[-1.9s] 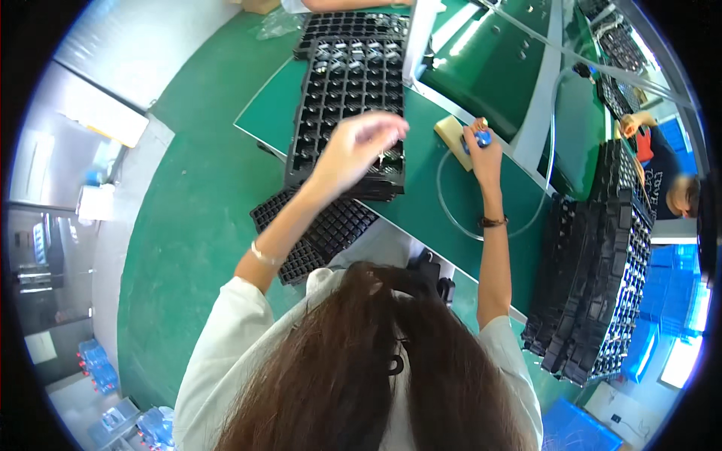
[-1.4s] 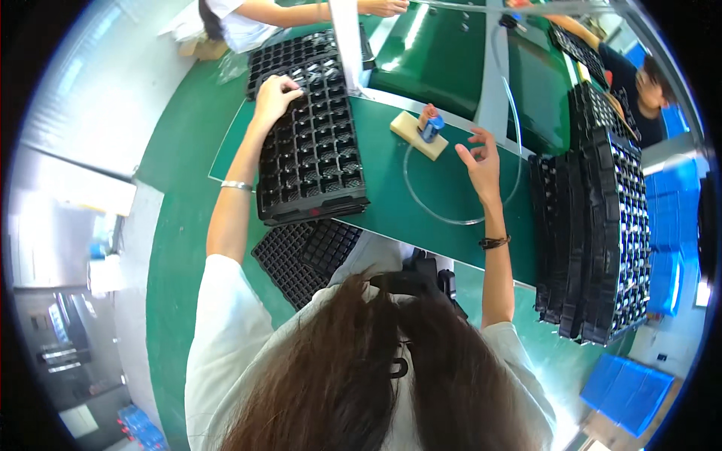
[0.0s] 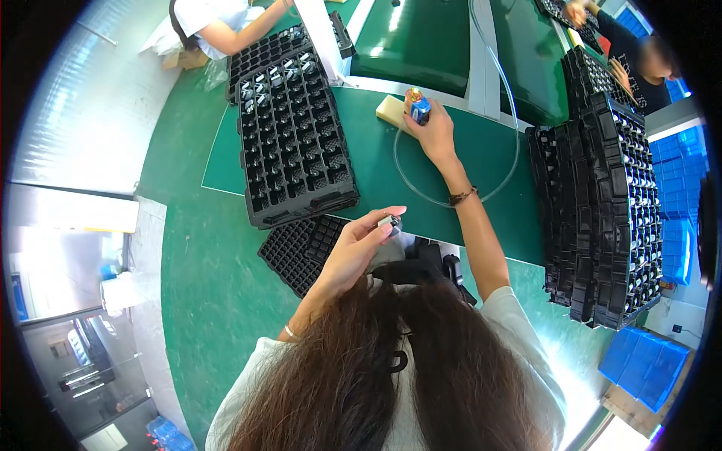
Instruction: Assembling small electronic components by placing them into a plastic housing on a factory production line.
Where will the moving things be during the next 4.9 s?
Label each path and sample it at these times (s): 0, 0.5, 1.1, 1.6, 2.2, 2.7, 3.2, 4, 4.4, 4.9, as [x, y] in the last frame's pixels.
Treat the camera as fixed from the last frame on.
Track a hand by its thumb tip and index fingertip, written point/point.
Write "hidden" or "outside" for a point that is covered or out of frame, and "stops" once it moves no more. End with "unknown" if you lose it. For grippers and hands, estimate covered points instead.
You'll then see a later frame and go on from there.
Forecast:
blue and tan handheld tool: [419, 108] [454, 44] [443, 48] [440, 198] [450, 208] [447, 206] [443, 209] [417, 107] stops
small black and silver component: [391, 224] [276, 337] [290, 298] [405, 210] [408, 209] [419, 206] [419, 214] hidden hidden hidden
left hand: [388, 229]/[402, 211] [339, 356]/[285, 311] [316, 285]/[298, 250] [411, 224]/[410, 201] [398, 209]/[403, 184] [414, 214]/[404, 183] [417, 227]/[412, 189] outside outside outside
right hand: [409, 118]/[421, 107] [441, 44]/[454, 39] [440, 36]/[439, 39] [461, 184]/[436, 165] [472, 188]/[451, 179] [463, 190]/[449, 178] [455, 195]/[434, 188] [434, 114]/[458, 92] [441, 124]/[453, 111] [427, 127]/[437, 115]

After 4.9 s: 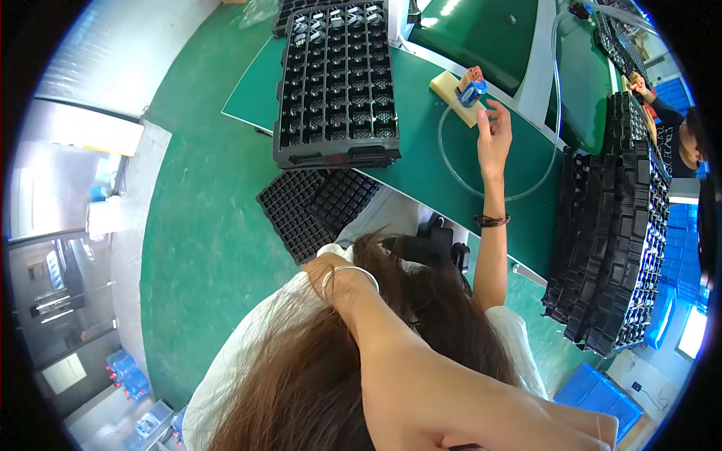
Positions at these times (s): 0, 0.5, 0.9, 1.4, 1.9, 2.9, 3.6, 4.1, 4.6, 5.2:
blue and tan handheld tool: [472, 88] [487, 80] [480, 91] [473, 88] [471, 83] [526, 38] [516, 157] [517, 179] [507, 177] [478, 90]
small black and silver component: hidden hidden hidden hidden [335, 22] [313, 25] [474, 141] [485, 172] [475, 173] hidden
left hand: outside [396, 272]/[402, 261] [343, 214]/[347, 229] [348, 145]/[352, 156] [341, 30]/[334, 23] [314, 29]/[306, 23] [466, 141]/[474, 127] [477, 172]/[485, 157] [473, 181]/[477, 160] [435, 187]/[435, 189]
right hand: [478, 111]/[489, 102] [472, 87]/[487, 82] [467, 96]/[484, 95] [459, 92]/[476, 91] [454, 85]/[468, 74] [514, 31]/[527, 33] [532, 153]/[514, 131] [530, 171]/[517, 149] [509, 169]/[494, 154] [460, 93]/[472, 87]

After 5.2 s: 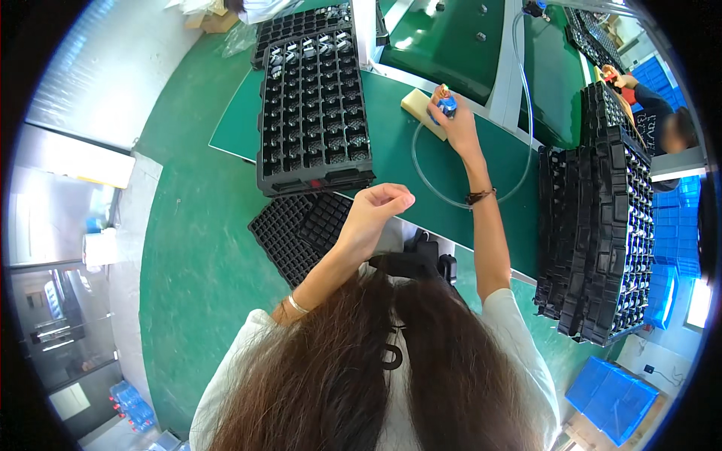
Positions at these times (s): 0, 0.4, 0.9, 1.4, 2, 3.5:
blue and tan handheld tool: [447, 104] [440, 101] [446, 110] [439, 104] [476, 119] [472, 51]
small black and silver component: hidden hidden hidden hidden [273, 74] [396, 191]
left hand: [409, 201]/[408, 203] [366, 197]/[356, 201] [321, 162]/[309, 173] [304, 145]/[304, 159] [269, 78]/[267, 68] [392, 199]/[403, 175]
right hand: [429, 109]/[442, 102] [426, 128]/[452, 101] [433, 117]/[447, 103] [427, 110]/[440, 97] [496, 113]/[487, 105] [457, 46]/[470, 47]

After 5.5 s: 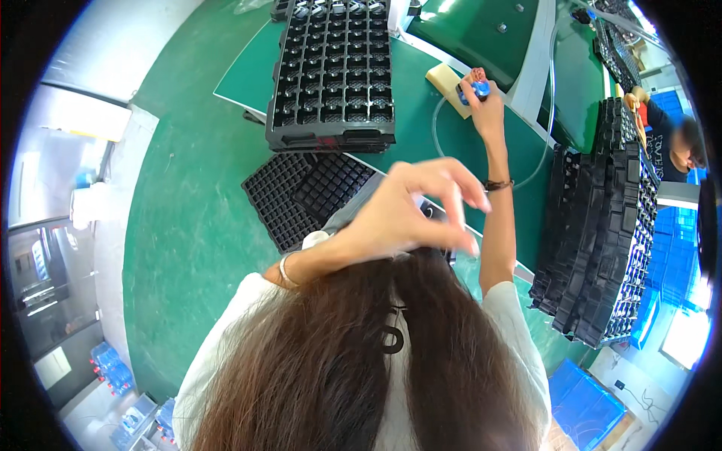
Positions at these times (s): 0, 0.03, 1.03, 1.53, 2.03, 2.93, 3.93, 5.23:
blue and tan handheld tool: [476, 88] [475, 87] [471, 77] [515, 41] [511, 35] [519, 138] [507, 152] [465, 81]
small black and silver component: hidden hidden hidden [374, 1] outside [492, 127] [477, 143] hidden
left hand: [466, 244]/[468, 227] [473, 279]/[475, 258] [507, 230]/[506, 210] [371, 7]/outside outside [484, 128]/[490, 118] [471, 147]/[475, 136] [354, 1]/outside
right hand: [467, 85]/[477, 88] [463, 84]/[474, 87] [450, 74]/[468, 67] [503, 33]/[513, 35] [502, 27]/[512, 32] [532, 127]/[517, 112] [520, 141]/[507, 128] [465, 123]/[485, 102]

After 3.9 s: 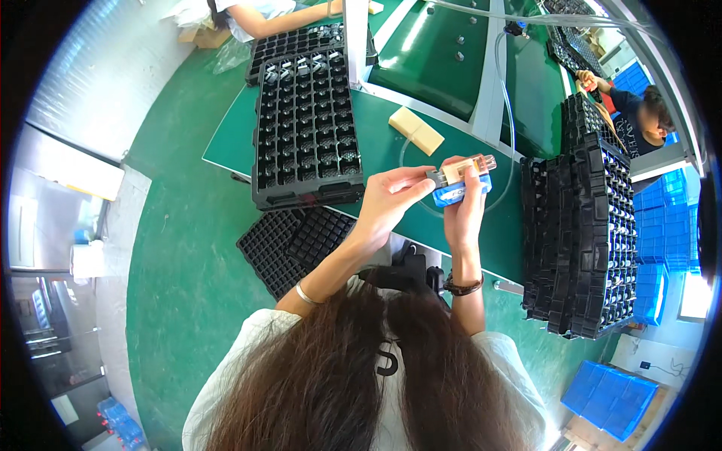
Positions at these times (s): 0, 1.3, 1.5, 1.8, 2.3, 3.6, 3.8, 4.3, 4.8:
blue and tan handheld tool: [463, 180] [424, 121] [428, 122] [426, 129] [424, 120] [453, 138] [453, 162] [439, 182] [433, 120]
small black and silver component: hidden hidden [322, 61] [314, 65] [312, 62] [402, 154] [426, 164] [415, 186] hidden
left hand: [429, 183]/[434, 172] [317, 61]/[317, 48] [322, 64]/[321, 58] [317, 70]/[314, 64] [309, 60]/[307, 56] [394, 149]/[407, 145] [421, 162]/[430, 155] [416, 189]/[412, 168] [331, 145]/[342, 139]
right hand: [474, 167]/[462, 158] [429, 161]/[445, 136] [420, 137]/[438, 116] [420, 141]/[432, 135] [414, 129]/[429, 116] [476, 119]/[451, 116] [473, 149]/[447, 142] [449, 168]/[426, 166] [422, 117]/[428, 114]

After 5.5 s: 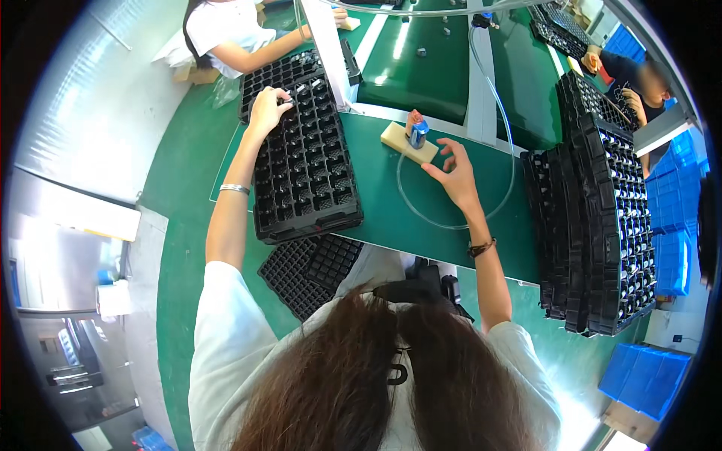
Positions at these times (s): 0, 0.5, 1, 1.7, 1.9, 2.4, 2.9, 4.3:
blue and tan handheld tool: [417, 131] [431, 92] [459, 67] [434, 193] [435, 202] [428, 211] [434, 213] [416, 133]
small black and silver component: [288, 100] [286, 112] [355, 201] [405, 200] [413, 210] [413, 224] [416, 224] hidden
left hand: [289, 106]/[285, 99] [290, 119]/[286, 104] [372, 206]/[362, 174] [407, 214]/[410, 191] [409, 221]/[416, 201] [408, 232]/[416, 224] [412, 230]/[419, 212] [270, 112]/[260, 103]
right hand: [425, 168]/[440, 143] [416, 93]/[428, 94] [447, 61]/[459, 60] [435, 183]/[427, 171] [437, 191]/[425, 180] [429, 194]/[416, 199] [431, 203]/[420, 203] [425, 158]/[447, 127]

